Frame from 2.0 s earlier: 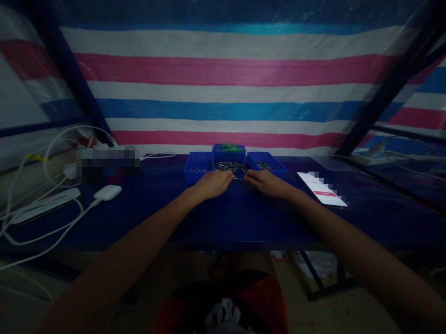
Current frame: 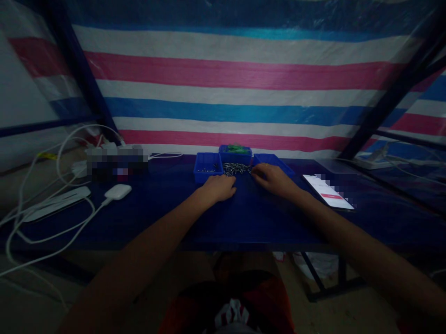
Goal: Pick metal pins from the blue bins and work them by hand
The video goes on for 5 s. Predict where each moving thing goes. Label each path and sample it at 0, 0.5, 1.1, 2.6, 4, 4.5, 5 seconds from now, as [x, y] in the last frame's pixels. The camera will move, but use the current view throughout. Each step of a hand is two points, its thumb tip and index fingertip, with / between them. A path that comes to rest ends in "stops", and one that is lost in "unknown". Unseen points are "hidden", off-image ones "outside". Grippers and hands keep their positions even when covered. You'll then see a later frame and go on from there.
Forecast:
thin metal pin: hidden hidden hidden [246, 182] [241, 189] stops
right hand: [254, 176]/[250, 175] [241, 177]/[239, 178] [243, 178]/[242, 179] [251, 181]/[245, 179] [251, 188]/[249, 190] stops

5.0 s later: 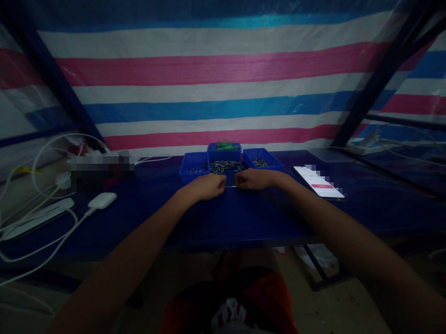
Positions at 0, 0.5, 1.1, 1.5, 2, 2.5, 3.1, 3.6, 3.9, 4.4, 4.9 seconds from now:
left hand: [222, 189]/[223, 189] [223, 188]/[223, 188] [224, 187]/[225, 187] [224, 187]/[224, 186] [225, 184]/[223, 187] [224, 184]/[223, 187] [224, 188]/[224, 188] [230, 180]/[230, 178] [230, 183]/[232, 182] [229, 183]/[232, 181] [226, 187]/[227, 185]
right hand: [242, 187]/[239, 188] [241, 189]/[238, 187] [240, 188]/[239, 188] [240, 188]/[240, 188] [241, 184]/[240, 188] [240, 185]/[240, 188] [239, 189]/[240, 188] [236, 182]/[238, 188] [234, 182]/[237, 189] [234, 183]/[237, 188] [235, 189]/[237, 189]

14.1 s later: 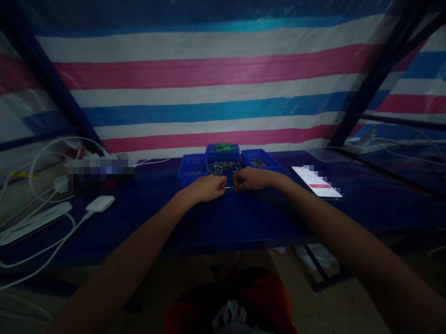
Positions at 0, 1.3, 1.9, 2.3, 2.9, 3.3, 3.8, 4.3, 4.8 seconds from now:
thin metal pin: [229, 188] [228, 180] [229, 173] hidden hidden hidden hidden hidden hidden
left hand: [223, 191]/[222, 191] [226, 182]/[221, 186] [224, 180]/[220, 184] [227, 187]/[225, 183] stops
right hand: [238, 191]/[239, 189] [236, 183]/[235, 185] [231, 181]/[231, 181] [244, 157]/[248, 159] [233, 170]/[231, 170] [229, 179]/[228, 177] [231, 180]/[229, 182] [236, 179]/[228, 180] [234, 178]/[228, 179]

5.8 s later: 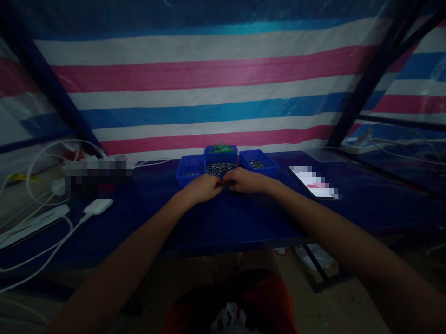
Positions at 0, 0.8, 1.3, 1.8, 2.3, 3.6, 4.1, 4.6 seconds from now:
right hand: [232, 187]/[223, 188] [233, 187]/[231, 188] [230, 186]/[228, 188] [231, 184]/[231, 186] [230, 180]/[231, 185] [231, 187]/[230, 190] stops

